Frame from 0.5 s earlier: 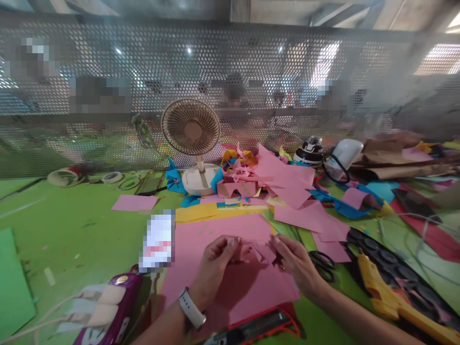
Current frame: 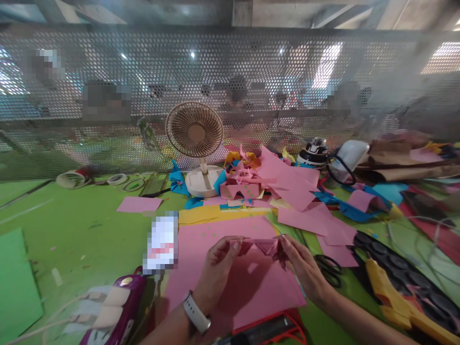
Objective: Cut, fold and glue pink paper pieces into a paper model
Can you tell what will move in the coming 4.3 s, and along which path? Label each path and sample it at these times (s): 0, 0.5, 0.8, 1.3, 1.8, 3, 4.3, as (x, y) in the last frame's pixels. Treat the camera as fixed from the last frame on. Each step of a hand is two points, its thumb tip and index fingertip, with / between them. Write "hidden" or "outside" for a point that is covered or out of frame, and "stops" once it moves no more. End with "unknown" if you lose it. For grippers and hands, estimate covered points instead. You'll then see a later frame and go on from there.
folded pink paper piece: (262, 247) (254, 251) (252, 244) (254, 242) (255, 248) (249, 243) (249, 250)
left hand: (241, 243)/(248, 242) (246, 250)/(249, 242) (237, 257)/(242, 234) (233, 246)/(227, 223) (235, 244)/(242, 237) (243, 258)/(249, 254) (239, 246)/(235, 246)
right hand: (283, 241)/(278, 256) (274, 252)/(269, 248) (277, 254)/(270, 247) (276, 257)/(275, 234) (267, 277)/(258, 262) (267, 250)/(261, 246) (410, 291)/(390, 274)

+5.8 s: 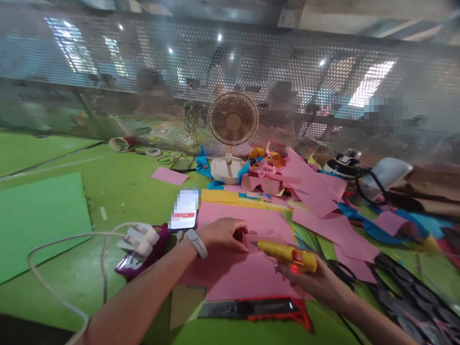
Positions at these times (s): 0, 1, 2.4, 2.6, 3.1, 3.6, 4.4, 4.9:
left hand: (248, 253)/(248, 240) (241, 245)/(249, 238) (246, 235)/(252, 238) stops
right hand: (281, 269)/(277, 263) (274, 265)/(280, 272) (279, 266)/(288, 275) (279, 267)/(284, 271) (279, 267)/(285, 274) (279, 269)/(280, 271) (278, 268)/(275, 259) (280, 270)/(275, 251)

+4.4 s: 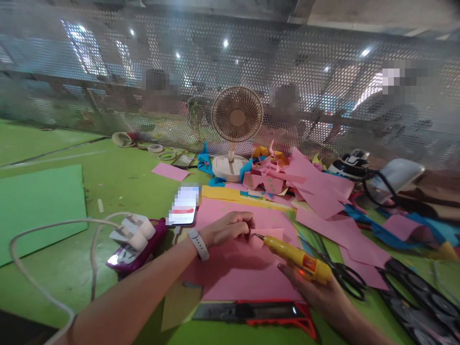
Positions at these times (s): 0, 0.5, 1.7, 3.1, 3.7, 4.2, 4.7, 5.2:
yellow hot glue gun: (300, 260) (300, 260) (300, 261) (416, 307) (430, 316) (447, 326) stops
flat pink paper offcut: (328, 228) (328, 228) (328, 228) (328, 228) (328, 228) (320, 220) (321, 218) (325, 219)
left hand: (246, 232)/(252, 236) (246, 232)/(252, 236) (247, 233)/(252, 236) (248, 225)/(249, 235) (248, 219)/(251, 230) (240, 203)/(245, 211) stops
right hand: (280, 268)/(277, 259) (282, 270)/(276, 250) (282, 272)/(274, 247) (434, 337)/(421, 302) (382, 281)/(371, 275) (331, 235)/(319, 221) (333, 231)/(321, 222) (322, 245)/(320, 247)

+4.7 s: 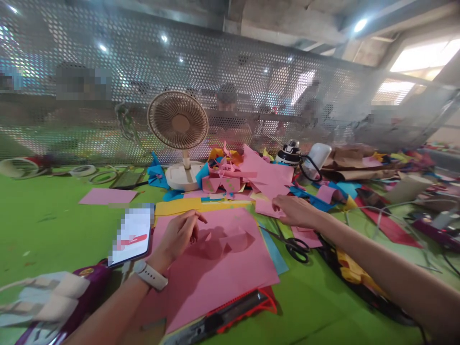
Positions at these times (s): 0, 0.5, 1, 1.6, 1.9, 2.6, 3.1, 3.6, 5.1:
black-handled scissors: (287, 242) (287, 242) (273, 249) (254, 262) stops
metal tweezers: hidden hidden hidden hidden (270, 199) (256, 216) (272, 216) (267, 217) (265, 220)
flat pink paper offcut: (275, 208) (276, 208) (279, 207) (292, 209) (291, 210) stops
left hand: (198, 217)/(205, 224) (198, 219)/(206, 225) (202, 221)/(209, 228) (203, 224)/(210, 228) (203, 217)/(213, 219) (216, 223)/(226, 233) (204, 225)/(210, 229) (204, 249)/(213, 246) (209, 256)/(219, 246)
right hand: (284, 217)/(275, 211) (277, 232)/(277, 234) (276, 226)/(265, 232) (279, 209)/(272, 213) (268, 204)/(268, 198) (258, 231)/(250, 211) (262, 209)/(256, 209) (258, 214)/(254, 216) (253, 213)/(251, 218)

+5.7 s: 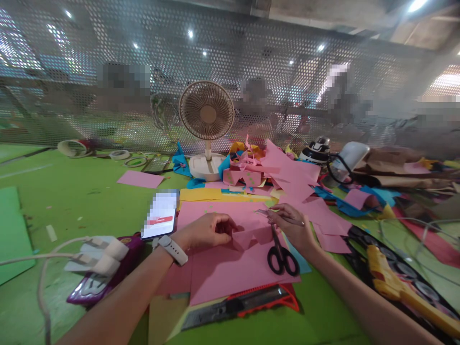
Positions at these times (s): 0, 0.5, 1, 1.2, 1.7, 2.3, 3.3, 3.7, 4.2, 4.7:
folded pink paper piece: (252, 238) (252, 237) (252, 240) (253, 240) (250, 253) (250, 263) stops
metal tweezers: (283, 217) (283, 217) (294, 216) (291, 223) (284, 242) stops
left hand: (230, 241)/(240, 233) (229, 240)/(239, 233) (233, 246)/(241, 235) (237, 256)/(238, 243) (241, 267)/(236, 253) (243, 274)/(240, 263) (240, 261)/(237, 260) (244, 259)/(237, 260) (244, 256)/(239, 259) (246, 260)/(238, 261)
right hand: (270, 212)/(270, 210) (272, 210)/(273, 209) (282, 207)/(282, 206) (280, 214)/(279, 212) (268, 234)/(268, 229) (264, 239)/(265, 233) stops

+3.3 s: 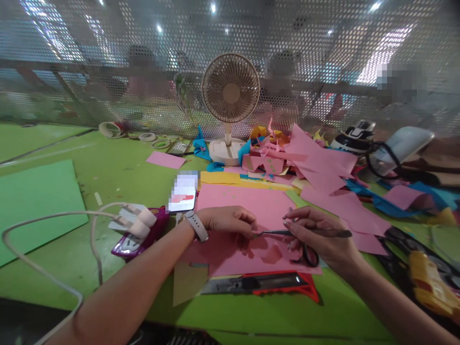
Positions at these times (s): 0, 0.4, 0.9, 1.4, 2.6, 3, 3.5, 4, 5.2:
folded pink paper piece: (267, 241) (268, 241) (268, 241) (268, 241) (271, 232) (273, 231) (272, 231) (269, 229) (269, 225)
metal tweezers: (304, 233) (305, 231) (304, 232) (304, 232) (299, 232) (299, 231) (300, 230) (302, 229) (299, 223)
left hand: (257, 241)/(254, 241) (261, 240)/(254, 240) (262, 238)/(255, 240) (263, 242)/(255, 241) (266, 238)/(259, 235) (271, 233)/(261, 232) (271, 230)/(262, 232) (268, 212)/(260, 225) (268, 221)/(259, 227)
right hand: (285, 223)/(286, 219) (287, 222)/(287, 218) (287, 222)/(287, 218) (287, 222)/(287, 218) (281, 233)/(270, 224) (279, 232)/(270, 227) (281, 230)/(271, 223) (283, 227)/(274, 224) (280, 222)/(273, 219)

